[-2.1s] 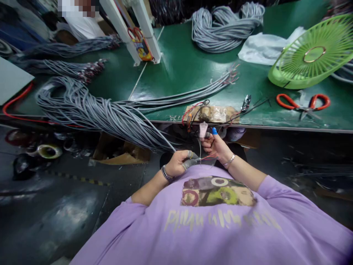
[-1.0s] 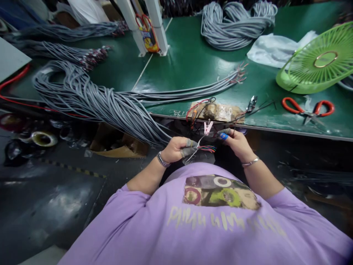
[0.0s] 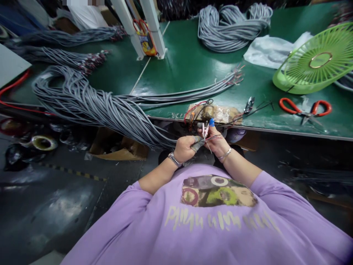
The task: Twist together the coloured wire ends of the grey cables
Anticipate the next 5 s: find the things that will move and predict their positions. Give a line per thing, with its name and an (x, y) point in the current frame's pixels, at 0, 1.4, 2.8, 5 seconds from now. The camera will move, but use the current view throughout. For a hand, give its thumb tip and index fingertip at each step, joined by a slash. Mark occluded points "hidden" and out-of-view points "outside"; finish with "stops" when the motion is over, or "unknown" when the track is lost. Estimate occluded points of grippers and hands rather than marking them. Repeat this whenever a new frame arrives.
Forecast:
small bunch of grey cables with coloured wire ends: (190, 94) (190, 94) (190, 94) (179, 60)
left hand: (203, 144)/(201, 143) (197, 147)/(196, 143) (201, 146)/(198, 146) (176, 72)/(171, 75)

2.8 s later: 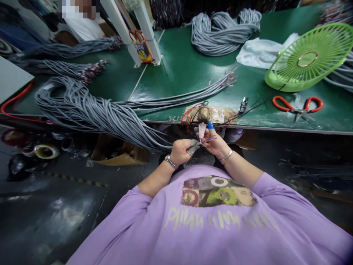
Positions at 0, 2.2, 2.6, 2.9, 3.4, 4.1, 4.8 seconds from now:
small bunch of grey cables with coloured wire ends: (185, 98) (173, 66) (185, 92) (179, 87) (205, 151) (184, 149) (180, 151)
left hand: (199, 147)/(196, 147) (171, 77)/(166, 80) (186, 97)/(179, 94) (193, 103)/(184, 102) (209, 162)/(202, 162) (193, 154)/(189, 160) (194, 154)/(186, 138)

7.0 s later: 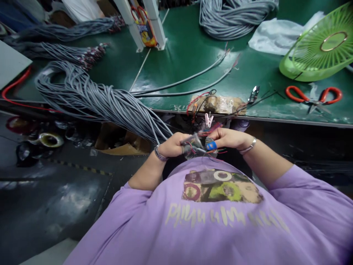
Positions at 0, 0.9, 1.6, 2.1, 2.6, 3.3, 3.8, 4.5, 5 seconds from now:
small bunch of grey cables with coloured wire ends: (190, 143) (179, 141) (189, 129) (192, 129) (190, 133) (178, 141) (179, 142) (171, 138) (174, 140)
left hand: (198, 151)/(196, 152) (187, 142)/(191, 140) (200, 129)/(200, 130) (205, 130)/(195, 137) (201, 137)/(201, 139) (188, 142)/(187, 144) (191, 141)/(188, 145) (177, 133)/(180, 136) (183, 136)/(183, 141)
right hand: (208, 150)/(213, 152) (212, 131)/(212, 141) (208, 116)/(209, 124) (207, 113)/(205, 120) (217, 115)/(209, 128) (212, 146)/(202, 136) (199, 148)/(194, 130) (198, 149)/(195, 149) (197, 131)/(187, 125)

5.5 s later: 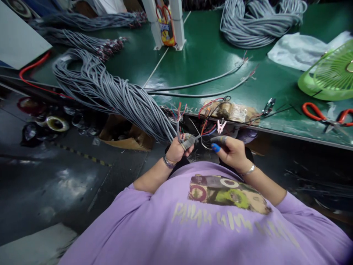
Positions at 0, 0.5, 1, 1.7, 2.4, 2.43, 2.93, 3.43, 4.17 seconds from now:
small bunch of grey cables with coloured wire ends: (184, 141) (195, 146) (193, 144) (198, 135) (197, 141) (197, 142) (186, 142) (190, 145) (195, 144)
left hand: (196, 138)/(191, 146) (209, 154)/(203, 153) (206, 149)/(204, 149) (212, 134)/(202, 141) (212, 145)/(205, 148) (211, 147)/(205, 149) (199, 142)/(195, 147) (203, 147)/(200, 152) (207, 148)/(207, 144)
right hand: (213, 146)/(211, 142) (212, 147)/(212, 143) (228, 132)/(232, 131) (225, 116)/(221, 129) (230, 120)/(220, 132) (230, 121)/(220, 132) (226, 146)/(211, 138) (207, 146)/(205, 145) (235, 128)/(237, 137)

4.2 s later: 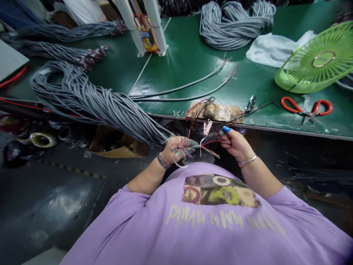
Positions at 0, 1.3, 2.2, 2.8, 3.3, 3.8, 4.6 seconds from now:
small bunch of grey cables with coloured wire ends: (185, 148) (197, 144) (196, 151) (192, 161) (194, 161) (195, 151) (197, 146)
left hand: (195, 151)/(196, 146) (201, 145)/(202, 143) (203, 155)/(202, 151) (198, 166)/(201, 154) (199, 165)/(200, 158) (199, 152)/(199, 146) (198, 145)/(200, 141)
right hand: (221, 128)/(224, 136) (208, 117)/(205, 127) (213, 117)/(208, 130) (213, 142)/(218, 151) (205, 143)/(213, 147) (212, 123)/(210, 137) (209, 119)/(207, 130)

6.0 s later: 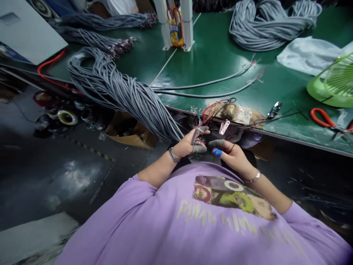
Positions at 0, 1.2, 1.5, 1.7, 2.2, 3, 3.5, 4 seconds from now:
small bunch of grey cables with coloured wire ends: (195, 138) (176, 134) (181, 136) (188, 139) (195, 139) (182, 141) (183, 142) (193, 145)
left hand: (207, 150)/(209, 129) (180, 132)/(183, 136) (190, 137)/(192, 141) (200, 141)/(197, 144) (204, 144)/(197, 144) (188, 142)/(188, 146) (193, 148)/(194, 145) (198, 159)/(195, 156)
right hand: (213, 151)/(210, 145) (204, 139)/(202, 134) (203, 140)/(202, 135) (203, 137)/(205, 134) (210, 143)/(214, 137) (204, 145)/(203, 133) (207, 147)/(200, 137) (218, 141)/(213, 137)

